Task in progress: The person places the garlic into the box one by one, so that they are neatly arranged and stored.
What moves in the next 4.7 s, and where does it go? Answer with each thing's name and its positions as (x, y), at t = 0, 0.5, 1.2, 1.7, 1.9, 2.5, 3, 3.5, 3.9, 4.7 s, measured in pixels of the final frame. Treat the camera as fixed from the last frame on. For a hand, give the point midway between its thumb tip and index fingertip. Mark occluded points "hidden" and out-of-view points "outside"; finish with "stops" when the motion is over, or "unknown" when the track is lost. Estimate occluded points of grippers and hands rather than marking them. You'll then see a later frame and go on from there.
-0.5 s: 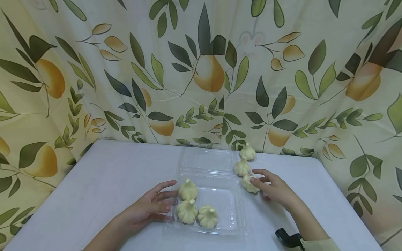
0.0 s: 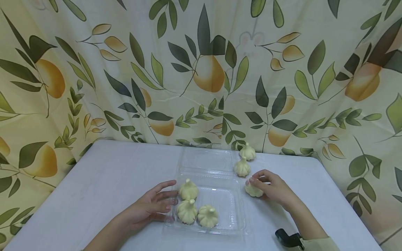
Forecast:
white garlic bulb: (254, 188) (257, 184) (255, 183) (252, 179) (252, 178) (248, 175) (240, 175) (231, 177) (225, 181) (213, 193)
right hand: (257, 180) (260, 177) (261, 182) (257, 179) (257, 178) (254, 175) (246, 175) (238, 178) (231, 182) (218, 194)

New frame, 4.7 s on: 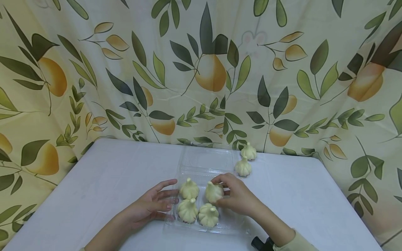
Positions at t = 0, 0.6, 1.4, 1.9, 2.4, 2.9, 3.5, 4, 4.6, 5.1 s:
right hand: (219, 194) (217, 194) (218, 191) (229, 180) (247, 168) (256, 165) (259, 164) (254, 164) (250, 167) (251, 166)

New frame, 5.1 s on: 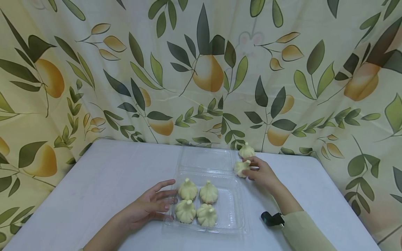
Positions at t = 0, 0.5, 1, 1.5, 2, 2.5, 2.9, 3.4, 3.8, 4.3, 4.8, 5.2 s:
white garlic bulb: (242, 169) (244, 169) (247, 167) (248, 165) (242, 168) (236, 174) (230, 179) (227, 185) (225, 190) (226, 193) stops
right hand: (249, 166) (252, 165) (255, 164) (256, 163) (251, 166) (244, 172) (239, 178) (235, 182) (234, 185) (232, 187) (238, 175) (249, 161)

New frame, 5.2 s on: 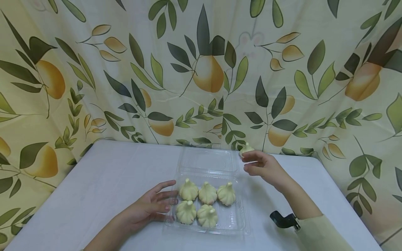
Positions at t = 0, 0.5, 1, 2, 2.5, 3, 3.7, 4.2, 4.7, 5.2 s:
white garlic bulb: (246, 149) (246, 149) (246, 149) (246, 149) (247, 152) (247, 152) (249, 154) (246, 158) (243, 166) (239, 179)
right hand: (250, 162) (259, 152) (262, 150) (258, 150) (253, 148) (252, 149) (255, 149) (251, 155) (249, 163) (244, 176)

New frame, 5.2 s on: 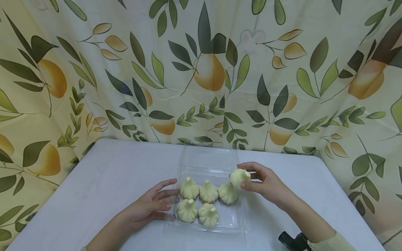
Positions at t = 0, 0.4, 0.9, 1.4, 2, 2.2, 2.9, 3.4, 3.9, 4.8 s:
white garlic bulb: (240, 178) (235, 191) (233, 199) (231, 213) stops
right hand: (245, 175) (240, 188) (238, 199) (234, 214) (233, 215) (233, 213) (250, 160) (251, 149) (250, 151) (244, 154)

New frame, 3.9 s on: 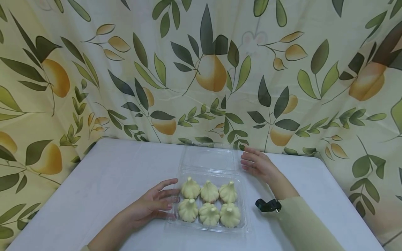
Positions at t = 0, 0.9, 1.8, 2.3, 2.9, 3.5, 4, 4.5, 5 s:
right hand: (251, 151) (245, 155) (244, 154) (246, 150) (247, 147) (250, 146) (251, 149) (253, 153) (255, 163)

